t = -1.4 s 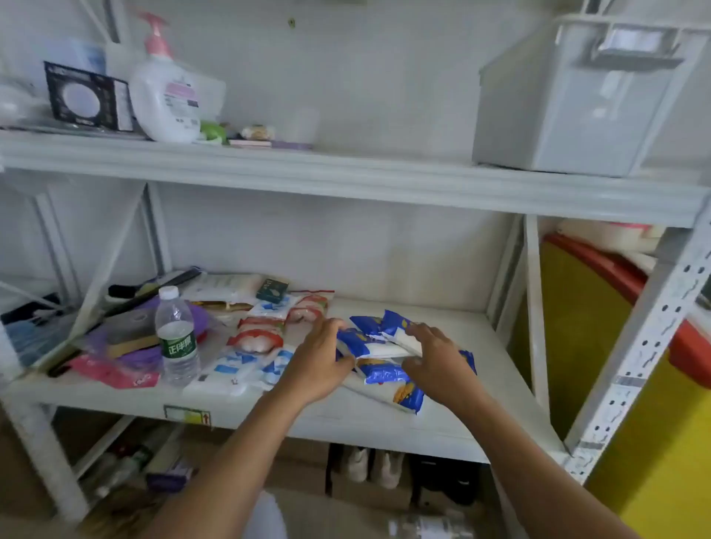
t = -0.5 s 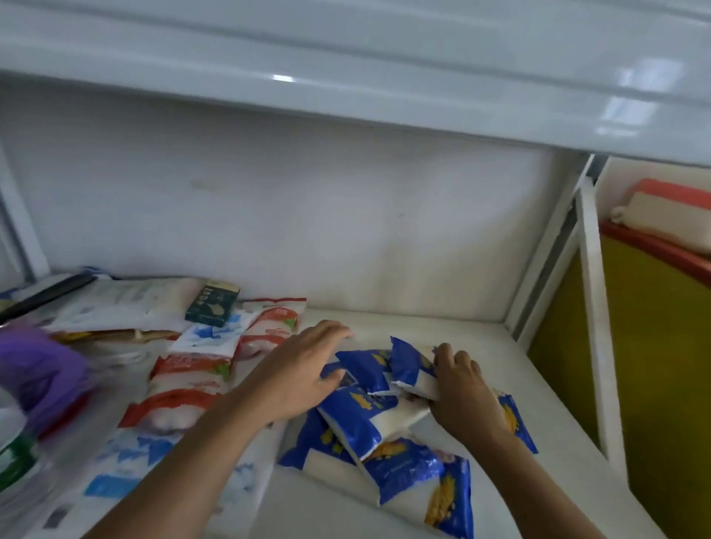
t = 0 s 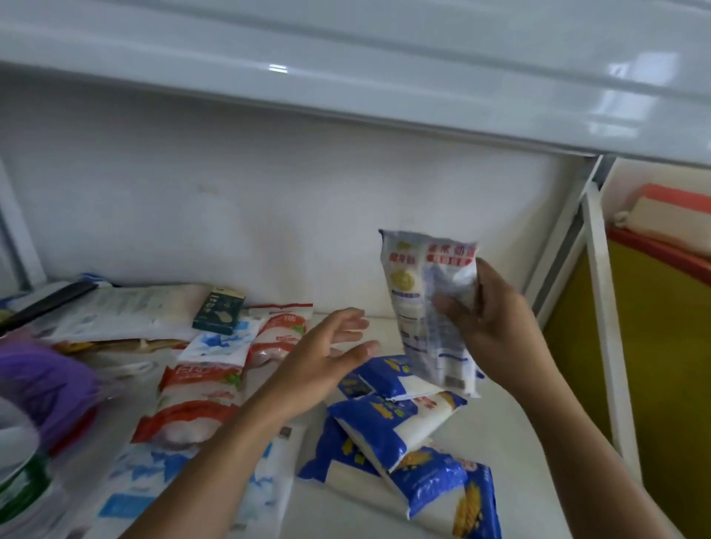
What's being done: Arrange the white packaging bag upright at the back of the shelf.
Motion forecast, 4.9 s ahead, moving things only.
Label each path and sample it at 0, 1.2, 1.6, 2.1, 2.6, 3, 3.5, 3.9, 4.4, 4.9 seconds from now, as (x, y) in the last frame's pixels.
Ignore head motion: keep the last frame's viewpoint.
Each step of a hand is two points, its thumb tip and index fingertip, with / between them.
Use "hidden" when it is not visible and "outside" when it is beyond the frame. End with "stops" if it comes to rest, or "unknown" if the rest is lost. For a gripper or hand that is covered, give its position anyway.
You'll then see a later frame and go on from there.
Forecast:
blue and white noodle packet: (431, 311) (338, 277) stops
blue and white noodle packet: (402, 379) (402, 379) (402, 379) (402, 370) (397, 312) (384, 289) (395, 287) stops
blue and white noodle packet: (397, 420) (397, 420) (397, 420) (397, 420) (397, 420) (397, 420) (397, 420) (387, 420) (404, 344) (440, 307)
left hand: (379, 343)/(369, 311) (320, 310)/(316, 289) (341, 335)/(336, 305) (347, 358)/(349, 322) (323, 342)/(327, 322) (339, 336)/(337, 320) (349, 342)/(349, 325) (344, 353)/(346, 336) (334, 342)/(330, 331) (355, 362)/(350, 351)
right hand: (440, 296)/(442, 277) (338, 288)/(340, 280) (360, 307)/(366, 285) (406, 387)/(395, 351) (414, 306)/(407, 307) (398, 284)/(390, 288) (391, 289)/(397, 282) (439, 416)/(406, 378) (417, 361)/(424, 343) (442, 312)/(441, 307)

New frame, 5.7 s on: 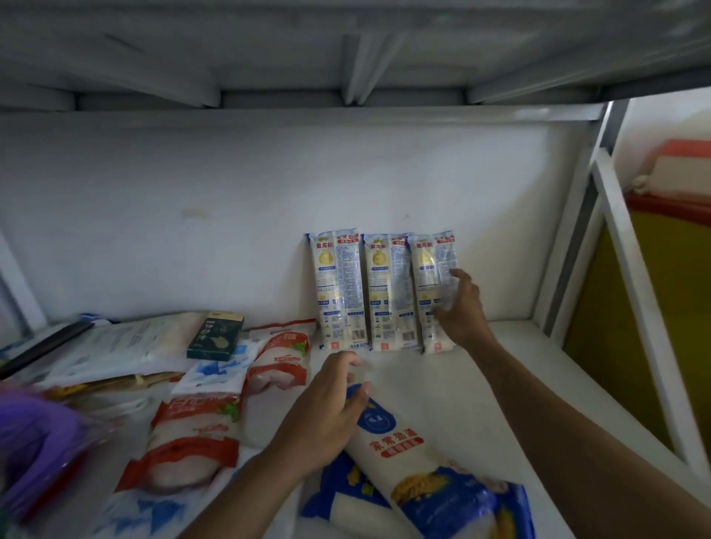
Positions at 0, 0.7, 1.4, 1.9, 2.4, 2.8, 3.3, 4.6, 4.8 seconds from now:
blue and white noodle packet: (435, 291) (505, 308) stops
blue and white noodle packet: (409, 461) (382, 483) (419, 433) (403, 362) (445, 362) (466, 331) (521, 305) (490, 296) (490, 296)
blue and white noodle packet: (383, 516) (383, 516) (383, 516) (383, 516) (383, 516) (383, 516) (383, 516) (383, 516) (409, 513)
left hand: (370, 378)/(366, 360) (345, 399)/(347, 357) (328, 386)/(333, 378) (402, 368)/(396, 349) (434, 358)/(430, 340) (449, 327)/(444, 311) (435, 333)/(435, 319) (415, 363)/(412, 334) (399, 368)/(399, 342)
right hand: (432, 311)/(449, 272) (358, 475)/(373, 414) (404, 381)/(412, 394) (426, 338)/(407, 338) (441, 359)/(440, 346) (461, 351)/(459, 346) (517, 317)/(518, 319) (432, 486)/(413, 442) outside/(393, 459)

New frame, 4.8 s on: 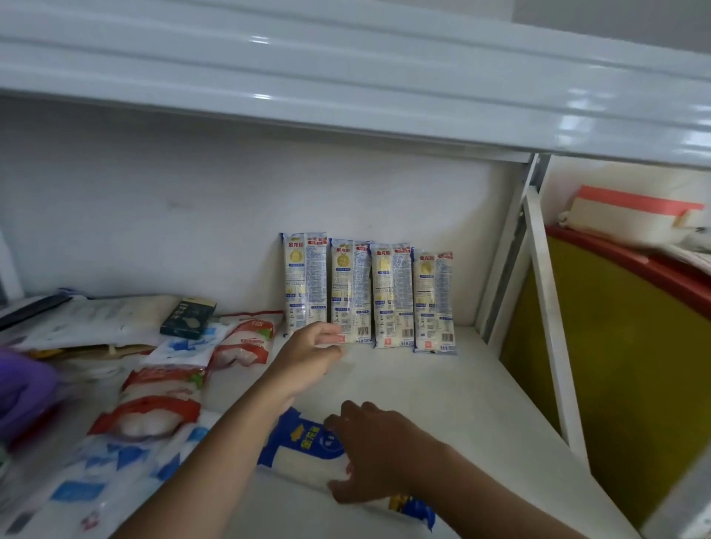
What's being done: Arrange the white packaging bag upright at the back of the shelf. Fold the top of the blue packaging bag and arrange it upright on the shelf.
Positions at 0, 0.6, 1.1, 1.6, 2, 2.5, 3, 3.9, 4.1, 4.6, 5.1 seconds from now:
blue and white noodle packet: (339, 467) (339, 401) (383, 362) (382, 359) (404, 361) (486, 326) (481, 302) (464, 295) stops
left hand: (341, 346)/(345, 326) (309, 334)/(317, 320) (365, 356)/(359, 329) (379, 345)/(368, 328) (387, 341)/(385, 326) (391, 353)/(393, 337) (384, 351)/(379, 336) (314, 331)/(308, 308) (289, 333)/(285, 309) (272, 334)/(268, 308) (280, 328)/(279, 303)
right hand: (329, 483)/(329, 420) (353, 401)/(353, 390) (398, 352)/(385, 341) (383, 375)/(391, 350) (409, 368)/(412, 349) (485, 335)/(492, 322) (476, 310)/(485, 301) (348, 308)/(359, 270) (307, 310)/(318, 281) (299, 302)/(312, 294) (291, 315)/(301, 302)

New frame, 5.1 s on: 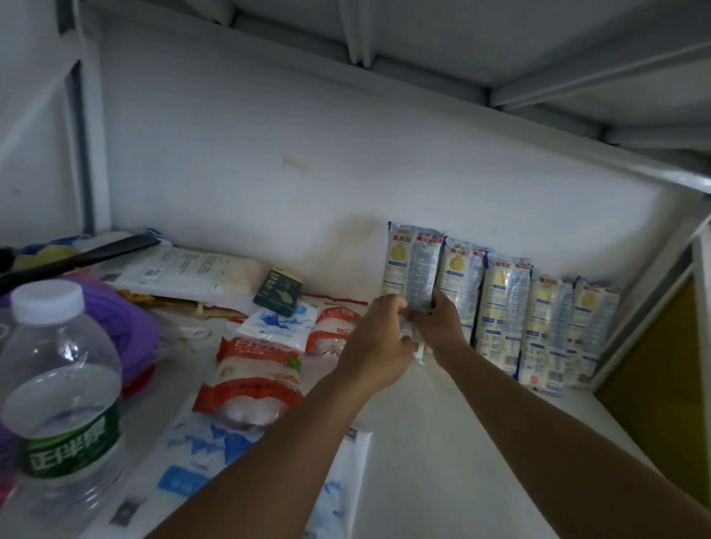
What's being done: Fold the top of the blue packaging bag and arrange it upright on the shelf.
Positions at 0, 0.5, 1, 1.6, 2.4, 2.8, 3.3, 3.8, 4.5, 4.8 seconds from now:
blue and white noodle packet: (409, 283) (430, 334) (429, 359) (452, 369) (449, 371) (448, 371) (448, 371) (450, 373) (454, 375) (457, 377)
left hand: (409, 330)/(409, 301) (456, 319)/(420, 304) (417, 294)/(413, 298) (454, 282)/(437, 293) (432, 270)/(427, 287) (426, 268)/(418, 282) (428, 270)/(424, 282) (429, 272)/(426, 276) (435, 273)/(433, 277) (446, 279)/(449, 271)
right hand: (400, 314)/(410, 301) (411, 363)/(417, 327) (449, 330)/(465, 323) (509, 294)/(487, 310) (514, 287)/(494, 296) (513, 297)/(503, 304) (515, 294)/(508, 303) (511, 302)/(499, 287) (503, 301)/(503, 290) (500, 299)/(501, 293)

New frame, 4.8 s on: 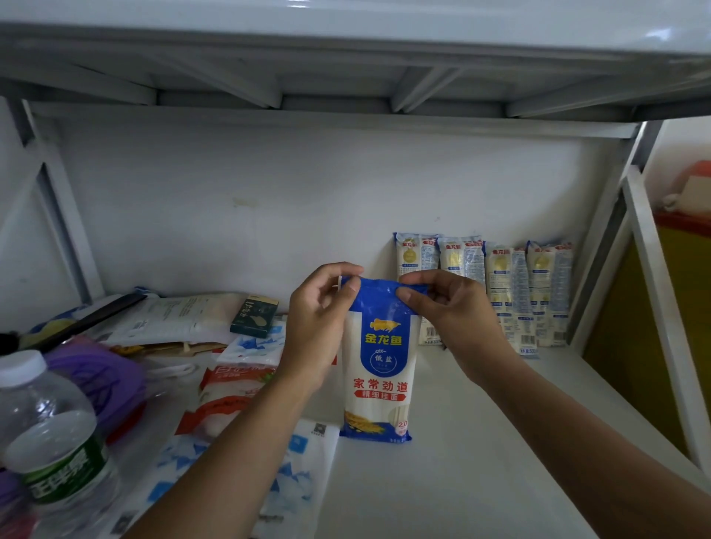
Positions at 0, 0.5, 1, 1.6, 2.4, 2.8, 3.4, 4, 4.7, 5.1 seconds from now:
blue and white noodle packet: (380, 360) (379, 362) (380, 362) (380, 361) (385, 363) (383, 364) (382, 365) (371, 359) (368, 303) (356, 285)
left hand: (353, 279)/(358, 271) (366, 284)/(361, 275) (365, 285)/(361, 281) (364, 286)/(360, 276) (396, 297)/(392, 278) (395, 297)/(387, 278) (395, 292)/(385, 283) (339, 276)/(337, 269) (313, 300)/(303, 276) (330, 306)/(323, 290)
right hand: (405, 285)/(406, 280) (409, 288)/(405, 281) (409, 288)/(406, 286) (415, 285)/(410, 282) (416, 288)/(411, 295) (415, 291)/(413, 297) (413, 293)/(409, 286) (373, 383)/(373, 365) (372, 317)/(379, 313) (361, 297)/(367, 301)

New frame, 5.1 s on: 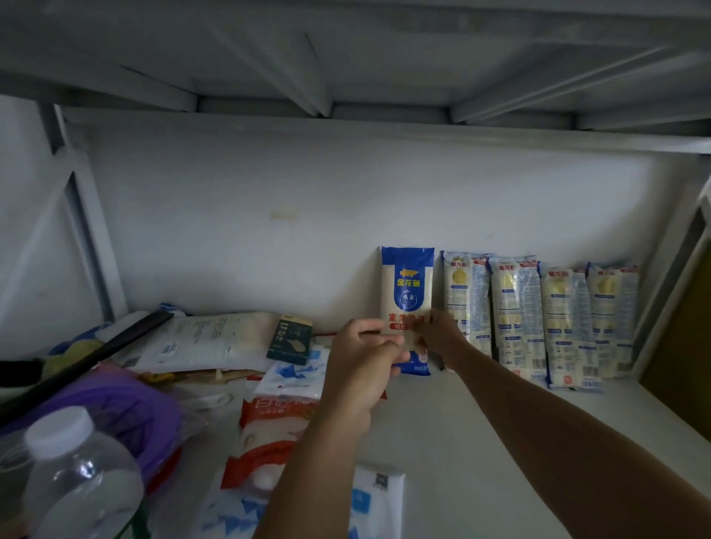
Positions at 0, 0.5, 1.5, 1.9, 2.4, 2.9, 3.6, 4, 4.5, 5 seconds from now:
blue and white noodle packet: (407, 309) (406, 300) (416, 296) stops
blue and white noodle packet: (468, 304) (468, 304) (466, 309) (465, 306) (479, 384) (488, 411) (486, 410) (493, 413) stops
left hand: (397, 340)/(385, 320) (404, 359)/(401, 332) (424, 370)/(423, 349) (432, 362)/(428, 342) (442, 377)/(444, 366) (472, 376)/(438, 351) (499, 358)/(466, 339) (486, 340)/(470, 331) (466, 319)/(465, 324) (461, 322)/(455, 321)
right hand: (408, 321)/(413, 325) (407, 310)/(412, 314) (464, 336)/(473, 314) (444, 328)/(479, 310) (474, 403)/(464, 360) (479, 431)/(460, 372) (499, 391)/(487, 363) (518, 344)/(509, 330) (540, 324)/(523, 336) (536, 329)/(527, 352)

